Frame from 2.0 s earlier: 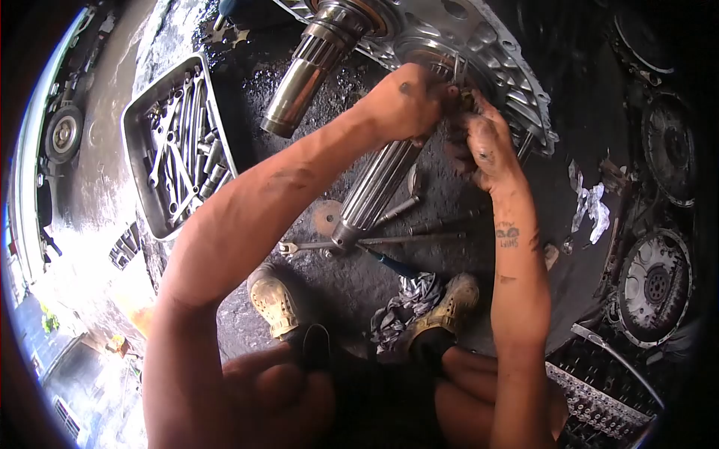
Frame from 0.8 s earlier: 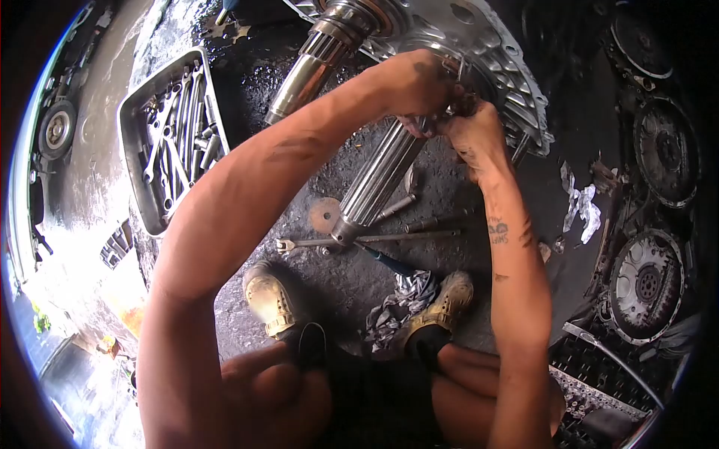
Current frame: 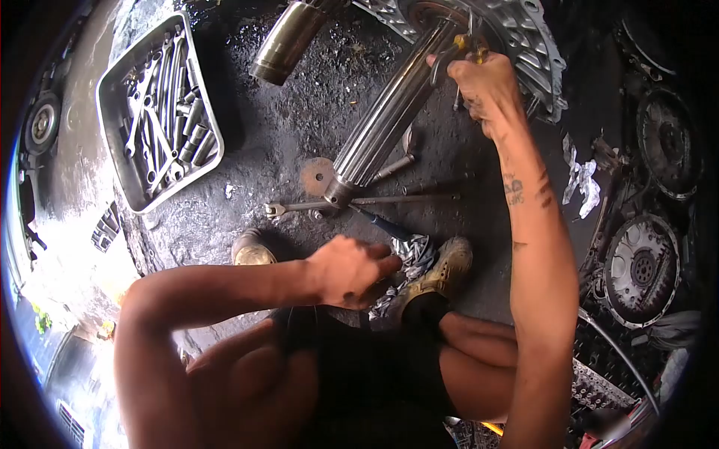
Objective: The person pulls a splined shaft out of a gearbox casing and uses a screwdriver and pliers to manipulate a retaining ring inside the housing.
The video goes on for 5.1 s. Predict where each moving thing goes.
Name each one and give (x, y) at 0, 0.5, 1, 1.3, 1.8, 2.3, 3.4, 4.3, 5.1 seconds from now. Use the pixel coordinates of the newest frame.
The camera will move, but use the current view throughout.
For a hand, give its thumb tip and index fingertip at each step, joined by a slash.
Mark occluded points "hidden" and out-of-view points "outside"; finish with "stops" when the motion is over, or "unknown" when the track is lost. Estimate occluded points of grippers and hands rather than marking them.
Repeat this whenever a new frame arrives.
yellow-handled snap ring pliers: (467, 51) (469, 50) (461, 63) (451, 73) (475, 59) (470, 55) (471, 58) (472, 55) (468, 53)
blue-handled flat screwdriver: (377, 221) (381, 229) (324, 223) (376, 78) (429, 70) (420, 68) (398, 104) (356, 45) (361, 63)
left hand: (374, 289)/(390, 262) (385, 231)/(378, 221) (335, 241)/(367, 186) (417, 80)/(405, 79) (470, 67)/(466, 72) (461, 61)/(460, 68) (418, 55)/(424, 67) (396, 3)/(403, 18) (416, 11)/(415, 36)
right hand: (444, 65)/(457, 74) (445, 65)/(458, 74) (438, 73)/(453, 80) (454, 79)/(441, 89) (469, 77)/(461, 72) (467, 68)/(455, 60) (456, 77)/(461, 81) (457, 75)/(459, 71) (451, 67)/(456, 69)

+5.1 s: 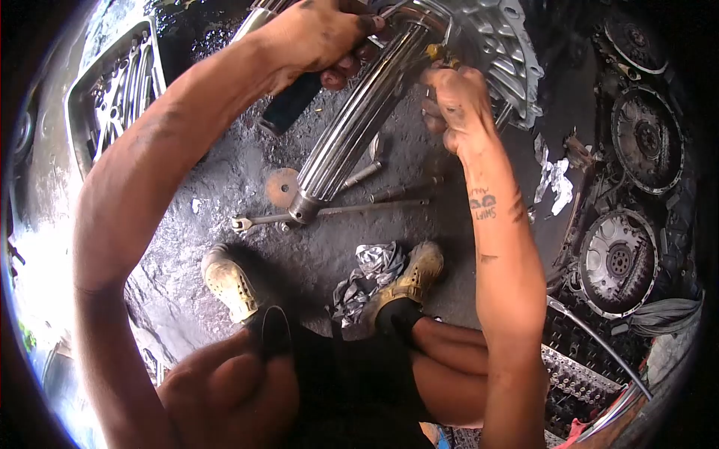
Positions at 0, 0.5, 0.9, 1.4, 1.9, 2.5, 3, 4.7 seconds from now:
yellow-handled snap ring pliers: (439, 58) (430, 81) (429, 70) (433, 33) (435, 41) (416, 35) (441, 42) (474, 50)
blue-handled flat screwdriver: (326, 71) (350, 73) (337, 71) (331, 65) (335, 67) (335, 69) (344, 68) (343, 58)
left hand: (386, 16)/(384, 42) (389, 37)/(381, 41) (387, 30)/(383, 40) (380, 22)/(380, 36) (383, 28)/(385, 40) (385, 20)/(390, 36) (389, 23)/(397, 39) (375, 14)/(379, 26)
right hand: (420, 73)/(425, 75) (416, 95)/(420, 94) (429, 70)/(436, 87) (446, 36)/(453, 66) (437, 45)/(437, 63) (424, 42)/(418, 61) (464, 48)/(448, 63) (478, 40)/(489, 33)

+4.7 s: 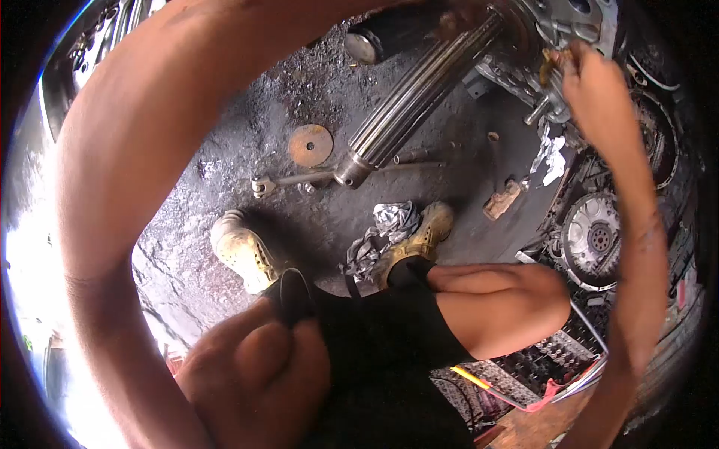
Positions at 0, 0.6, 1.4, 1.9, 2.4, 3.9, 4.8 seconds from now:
yellow-handled snap ring pliers: (554, 64) (554, 63) (554, 61) (522, 23) (505, 129) (472, 126) (472, 126)
blue-handled flat screwdriver: (421, 25) (438, 30) (441, 35) (443, 35) (427, 40) (467, 20) (533, 71)
left hand: outside/(468, 6) (471, 14)/(474, 14) (460, 14)/(465, 12) (460, 19)/(471, 16) (453, 38)/(454, 39) (511, 13)/(488, 23) (528, 38)/(505, 40)
right hand: (558, 55)/(563, 48) (572, 59)/(572, 55) (573, 61)/(574, 53) (532, 20)/(547, 32) (507, 121)/(514, 132) (445, 12)/(439, 3) (579, 117)/(569, 115)

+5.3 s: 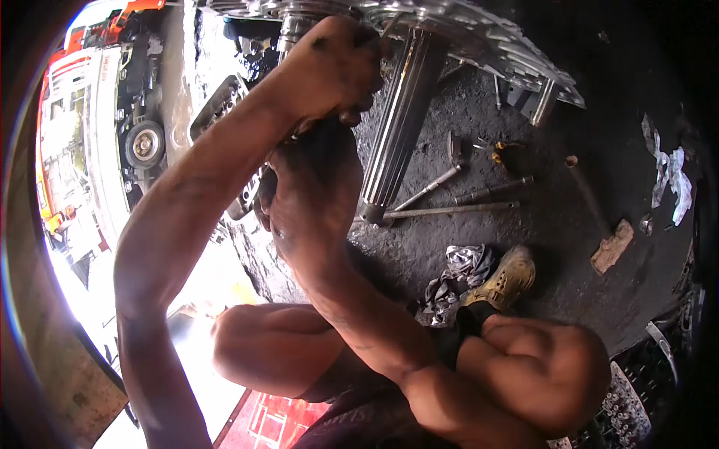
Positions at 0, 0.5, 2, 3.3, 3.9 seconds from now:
blue-handled flat screwdriver: (337, 99) (340, 99) (437, 103) (435, 55) (421, 109)
left hand: (383, 75)/(391, 63) (366, 85)/(368, 83) (432, 55)/(447, 67) (398, 17)/(432, 46) (419, 56)/(433, 65)
right hand: (266, 147)/(280, 149) (279, 136)/(283, 153) (444, 146)/(437, 140) (451, 53)/(437, 90) (401, 137)/(429, 119)

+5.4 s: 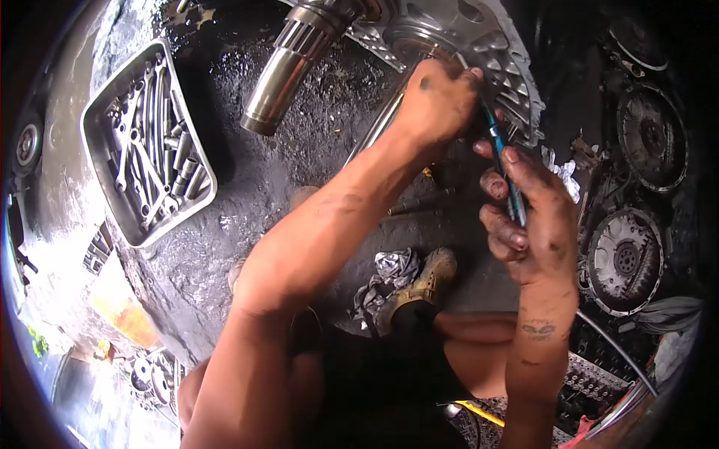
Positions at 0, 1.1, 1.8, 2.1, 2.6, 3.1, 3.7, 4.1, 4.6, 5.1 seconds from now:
yellow-handled snap ring pliers: (430, 172) (430, 172) (430, 172) (430, 172) (430, 172) (430, 172) (430, 172) (430, 172) (437, 167) (461, 148)
blue-handled flat screwdriver: (494, 132) (467, 110) (434, 125) (422, 123) (453, 155) (529, 120) (469, 156) (391, 189) (313, 228) (311, 206)
left hand: (474, 73)/(476, 95) (456, 65)/(461, 85) (438, 68)/(441, 79) (430, 63)/(420, 63) (480, 105)/(465, 106) (513, 102)/(515, 112) (482, 148)/(472, 140) (410, 197)/(397, 180) (326, 234)/(323, 220) (319, 215)/(322, 202)
right hand: (510, 150)/(482, 152) (469, 151)/(470, 140) (449, 140)/(436, 153) (432, 132)/(412, 141) (466, 168)/(445, 173) (543, 148)/(540, 137) (466, 190)/(450, 186) (401, 202)/(400, 185) (437, 180)/(440, 153) (445, 152)/(454, 150)

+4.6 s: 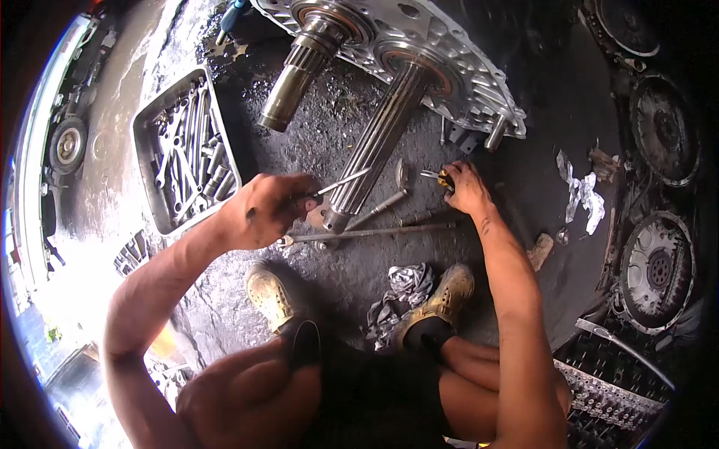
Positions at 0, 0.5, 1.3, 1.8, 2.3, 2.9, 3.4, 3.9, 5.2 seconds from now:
yellow-handled snap ring pliers: (446, 180) (449, 140) (449, 100) (450, 101) (453, 106) (427, 125) (435, 107) (433, 96) (434, 95)
blue-handled flat screwdriver: (303, 199) (308, 187) (319, 185) (324, 166) (333, 156) (346, 123) (389, 102) (390, 106) (393, 106)
left hand: (313, 201)/(315, 195) (313, 193)/(319, 186) (324, 190)/(331, 185) (331, 171)/(336, 167) (345, 158)/(349, 152) (379, 118)/(380, 119) (429, 96)/(419, 98) (425, 96)/(420, 107) (433, 97)/(421, 105)
right hand: (447, 193)/(448, 166) (432, 144)/(445, 145) (427, 113)/(449, 112) (434, 137)/(446, 102) (440, 125)/(443, 114) (416, 134)/(416, 133) (409, 123)/(407, 109) (424, 112)/(428, 110) (428, 119)/(427, 108)

